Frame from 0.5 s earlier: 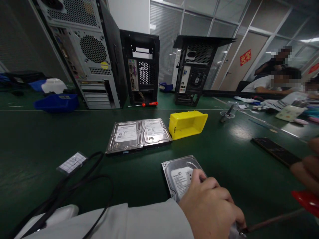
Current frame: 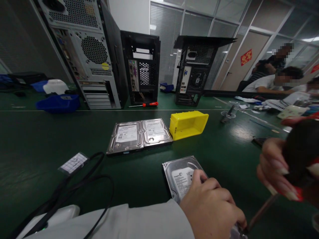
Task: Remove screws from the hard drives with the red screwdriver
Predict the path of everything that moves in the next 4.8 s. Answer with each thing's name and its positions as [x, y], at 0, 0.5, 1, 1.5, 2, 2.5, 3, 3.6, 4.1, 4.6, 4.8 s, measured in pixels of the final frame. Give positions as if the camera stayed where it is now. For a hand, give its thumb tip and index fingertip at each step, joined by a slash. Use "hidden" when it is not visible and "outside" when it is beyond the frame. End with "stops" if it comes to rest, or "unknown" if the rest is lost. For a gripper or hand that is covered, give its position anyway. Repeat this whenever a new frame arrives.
large red and black screwdriver: hidden [286, 126] [217, 145] [215, 144] [221, 144] [227, 144] stops
left hand: [248, 223]/[242, 226] outside/[245, 233] outside/[247, 228] [204, 142]/[200, 147] [176, 129]/[172, 130] [177, 136]/[175, 135] [178, 136]/[176, 135] [180, 134]/[177, 136] [182, 134]/[178, 135] [181, 131]/[177, 134] [183, 128]/[180, 131]

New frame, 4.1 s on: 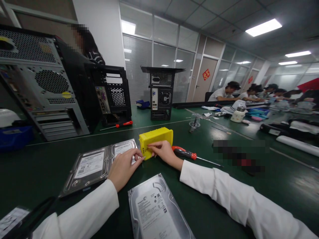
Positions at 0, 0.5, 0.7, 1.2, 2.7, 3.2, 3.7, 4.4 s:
small metal screw: hidden hidden [141, 151] [155, 165] hidden hidden hidden hidden
left hand: [143, 158]/[141, 159] [141, 155]/[140, 158] [141, 153]/[140, 156] [151, 167]/[149, 171] outside/[149, 230] outside/[145, 228] outside/[147, 228] outside/[151, 232]

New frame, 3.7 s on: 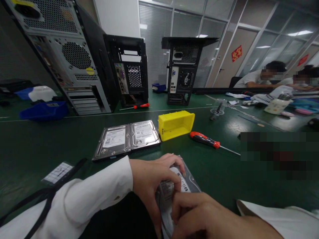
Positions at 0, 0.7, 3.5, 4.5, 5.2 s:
left hand: outside/[174, 200] outside/[178, 204] outside/[174, 212] stops

